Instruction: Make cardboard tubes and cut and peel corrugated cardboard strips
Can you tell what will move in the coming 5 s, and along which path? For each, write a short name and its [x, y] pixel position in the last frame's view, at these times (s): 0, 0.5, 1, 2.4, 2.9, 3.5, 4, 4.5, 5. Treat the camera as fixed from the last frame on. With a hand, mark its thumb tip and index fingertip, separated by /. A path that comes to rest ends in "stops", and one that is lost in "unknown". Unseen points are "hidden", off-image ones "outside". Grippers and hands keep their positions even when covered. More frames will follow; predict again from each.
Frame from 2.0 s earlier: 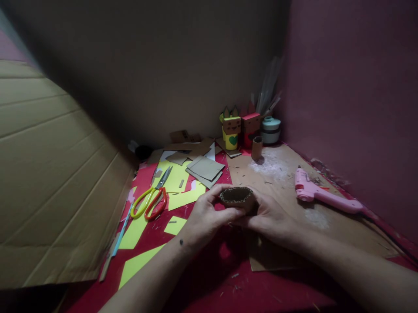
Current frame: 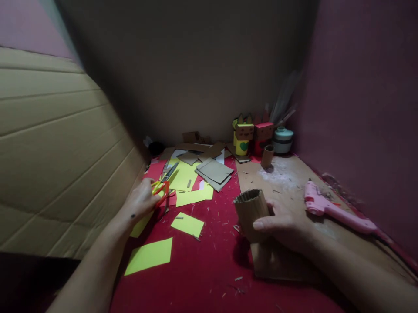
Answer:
wide brown cardboard tube: [253, 216] [256, 215] [255, 220] [254, 217] [253, 217] [254, 212] [253, 207] [250, 206] [239, 178]
scissors with red and yellow handles: [162, 183] [200, 222] [201, 227] hidden [204, 226] [162, 191] [167, 192] stops
left hand: [161, 193]/[154, 183] [189, 231]/[206, 203] [192, 235]/[209, 210] unknown
right hand: [256, 228]/[245, 216] [261, 228]/[244, 215] [262, 237]/[242, 216] [256, 230]/[246, 215] [254, 230]/[243, 214] [252, 227]/[246, 206] [257, 219]/[245, 200] [255, 191]/[238, 204] [256, 191]/[243, 203]

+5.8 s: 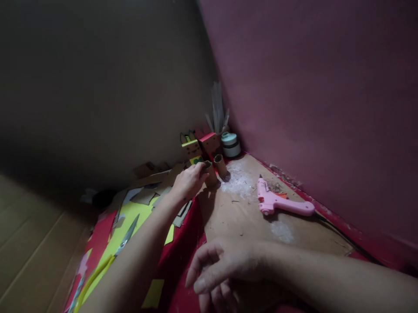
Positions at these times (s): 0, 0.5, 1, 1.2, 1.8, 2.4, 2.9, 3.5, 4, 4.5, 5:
rollable corrugated cardboard piece: [184, 209] [184, 209] [176, 199] [164, 189] [197, 238] [201, 233] [198, 234] [199, 220] [194, 234] [183, 245] [188, 247]
left hand: [207, 175]/[206, 170] [171, 185]/[170, 193] [181, 213]/[180, 219] [147, 202]/[151, 206] [161, 283]/[168, 262] [159, 258]/[160, 269] [161, 258]/[145, 288] [155, 268]/[160, 230] [161, 263]/[176, 253] [170, 299]/[175, 265] [183, 279]/[190, 262]
right hand: [197, 295]/[190, 287] outside outside outside [207, 240]/[204, 224] [206, 250]/[193, 240] [206, 252]/[191, 239] [205, 223]/[197, 224] [199, 228]/[188, 241] [194, 253]/[185, 250] [194, 254]/[185, 257]

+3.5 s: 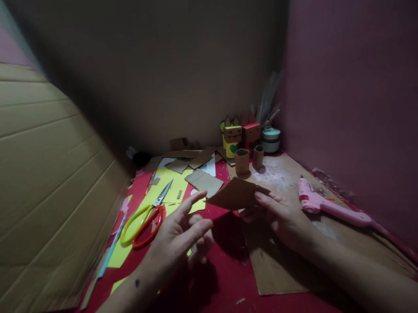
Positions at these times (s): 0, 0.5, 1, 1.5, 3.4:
rollable corrugated cardboard piece: [238, 195] [236, 205] [227, 210] [231, 213] [199, 196]
pink hot glue gun: [326, 204] [326, 204] [326, 204] [326, 204] [270, 203]
left hand: [211, 216]/[204, 191] [214, 215]/[222, 213] [223, 243]/[226, 220] [231, 233]/[234, 224] [206, 203]/[213, 206]
right hand: [255, 195]/[242, 195] [250, 197]/[232, 207] [249, 215]/[236, 211] [244, 217]/[233, 217] [251, 215]/[237, 186]

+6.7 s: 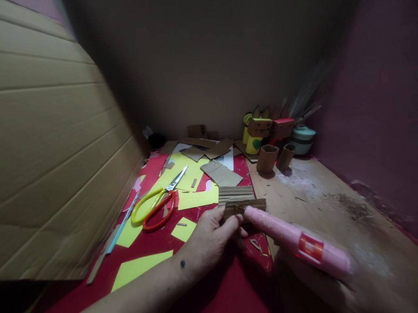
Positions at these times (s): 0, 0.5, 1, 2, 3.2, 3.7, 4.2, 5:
rollable corrugated cardboard piece: [241, 203] [239, 203] [237, 201] [232, 196] [232, 194] [231, 193] [242, 199] [249, 222]
pink hot glue gun: hidden [299, 236] [301, 232] [309, 224] [312, 220] [343, 210] [365, 203] [377, 220]
left hand: [244, 215]/[246, 225] [243, 212]/[246, 225] [241, 210]/[242, 223] [233, 207]/[238, 220] [235, 204]/[238, 213] [231, 202]/[233, 207] [238, 214]/[242, 217] [239, 221]/[243, 235]

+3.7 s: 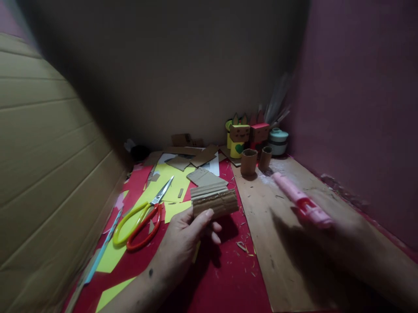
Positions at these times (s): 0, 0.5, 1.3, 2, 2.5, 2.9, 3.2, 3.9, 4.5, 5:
rollable corrugated cardboard piece: [214, 200] [224, 205] [232, 227] [229, 234] [231, 234] [229, 235] [228, 235] [226, 224] [230, 220] [225, 221]
pink hot glue gun: [308, 204] [327, 194] [341, 206] stops
left hand: [214, 210]/[218, 214] [221, 221]/[225, 223] [223, 227]/[228, 240] [223, 229]/[226, 235] [225, 228]/[225, 232] [225, 230]/[230, 230] [225, 232]/[231, 230] [211, 205]/[217, 221] [224, 220]/[231, 216] [227, 222]/[221, 205]

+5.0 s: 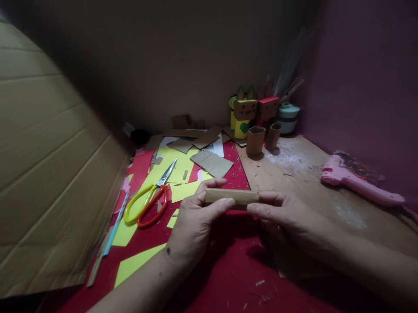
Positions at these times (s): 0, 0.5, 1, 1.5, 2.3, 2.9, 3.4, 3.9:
rollable corrugated cardboard piece: [232, 197] [240, 195] [238, 192] [245, 193] [248, 190] [244, 193] [245, 188] [257, 192]
left hand: [234, 199]/[226, 183] [234, 198]/[234, 187] [235, 196]/[236, 187] [240, 200]/[242, 192] [241, 199]/[243, 192] [244, 203]/[241, 186] [229, 194]/[232, 193] unknown
right hand: [246, 209]/[240, 207] [249, 204]/[235, 194] [250, 202]/[243, 188] [249, 202]/[242, 173] [255, 200]/[248, 193] [248, 204]/[239, 178] [261, 187]/[258, 194] [258, 201]/[249, 169]

